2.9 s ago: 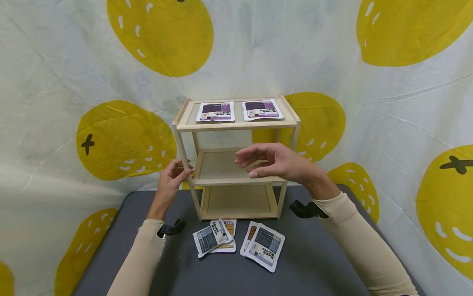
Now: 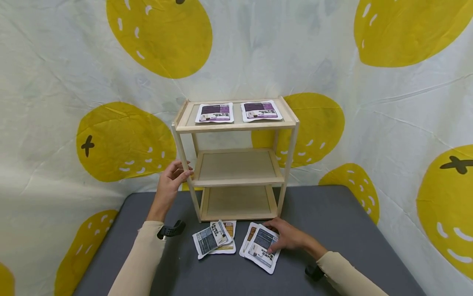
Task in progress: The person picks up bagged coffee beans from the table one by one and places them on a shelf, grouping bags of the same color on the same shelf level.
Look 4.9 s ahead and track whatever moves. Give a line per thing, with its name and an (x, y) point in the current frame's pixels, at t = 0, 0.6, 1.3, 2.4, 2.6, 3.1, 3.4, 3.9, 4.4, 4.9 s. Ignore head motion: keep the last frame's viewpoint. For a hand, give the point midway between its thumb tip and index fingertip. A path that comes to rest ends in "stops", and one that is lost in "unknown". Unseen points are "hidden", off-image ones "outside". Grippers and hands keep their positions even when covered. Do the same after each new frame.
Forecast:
blue and white coffee bag: (264, 247) (262, 245) (260, 241) (258, 237) (256, 235) (254, 227) (252, 219) (248, 207) (245, 195) (247, 180)
right hand: (270, 239) (270, 238) (264, 229) (262, 232) (261, 229) (261, 220) (261, 214) (257, 203) (256, 189) (258, 172)

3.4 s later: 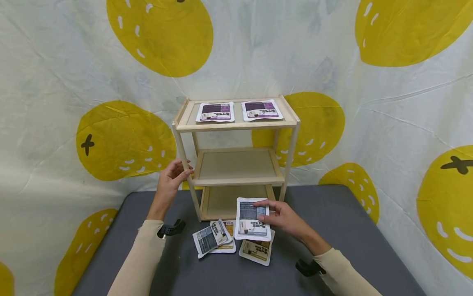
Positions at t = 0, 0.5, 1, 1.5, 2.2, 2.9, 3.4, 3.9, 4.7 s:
blue and white coffee bag: (253, 219) (248, 207) (246, 195) (247, 179) (247, 170) (250, 164) stops
right hand: (261, 214) (258, 203) (256, 188) (258, 172) (255, 162) (256, 156) (261, 152) (259, 152) (252, 165)

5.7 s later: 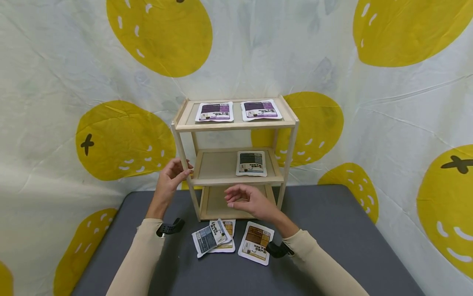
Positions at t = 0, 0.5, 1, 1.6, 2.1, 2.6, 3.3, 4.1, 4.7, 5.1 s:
blue and white coffee bag: (211, 238) (211, 238) (212, 237) (211, 240) (209, 243) (211, 245) (216, 241) (218, 225) (217, 211) (218, 196)
right hand: (232, 200) (225, 216) (219, 225) (221, 227) (215, 236) (213, 244) (220, 238) (226, 223) (228, 206) (230, 196)

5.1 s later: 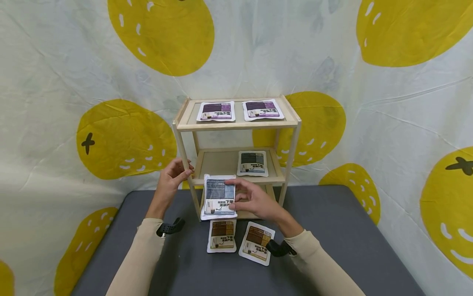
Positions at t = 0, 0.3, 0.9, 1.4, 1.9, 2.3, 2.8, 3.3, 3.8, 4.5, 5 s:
blue and white coffee bag: (220, 197) (220, 186) (223, 176) (223, 170) (222, 165) (221, 163) stops
right hand: (232, 196) (233, 187) (235, 176) (235, 168) (233, 163) (232, 161) (232, 160) (234, 160) (235, 168) (236, 191) (240, 203)

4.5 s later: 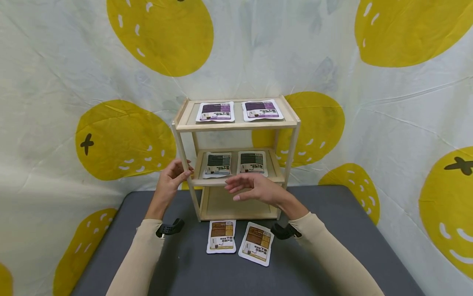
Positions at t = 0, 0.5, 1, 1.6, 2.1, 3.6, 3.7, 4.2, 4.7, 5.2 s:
brown and white coffee bag: (256, 243) (256, 243) (256, 243) (256, 243) (256, 243) (254, 242) (254, 241) (253, 239) (252, 235) (251, 227)
right hand: (235, 191) (239, 203) (248, 210) (259, 218) (265, 225) (260, 232) (260, 233) (260, 235) (259, 230) (258, 222)

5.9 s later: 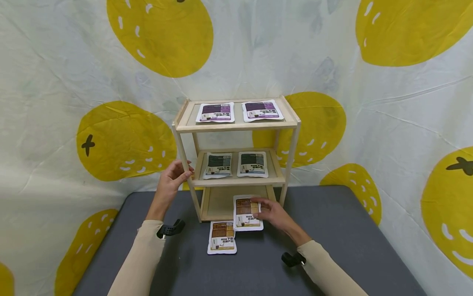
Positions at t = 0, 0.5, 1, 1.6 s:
brown and white coffee bag: (248, 213) (248, 204) (247, 201) (250, 199)
right hand: (257, 209) (256, 202) (256, 197) (259, 197)

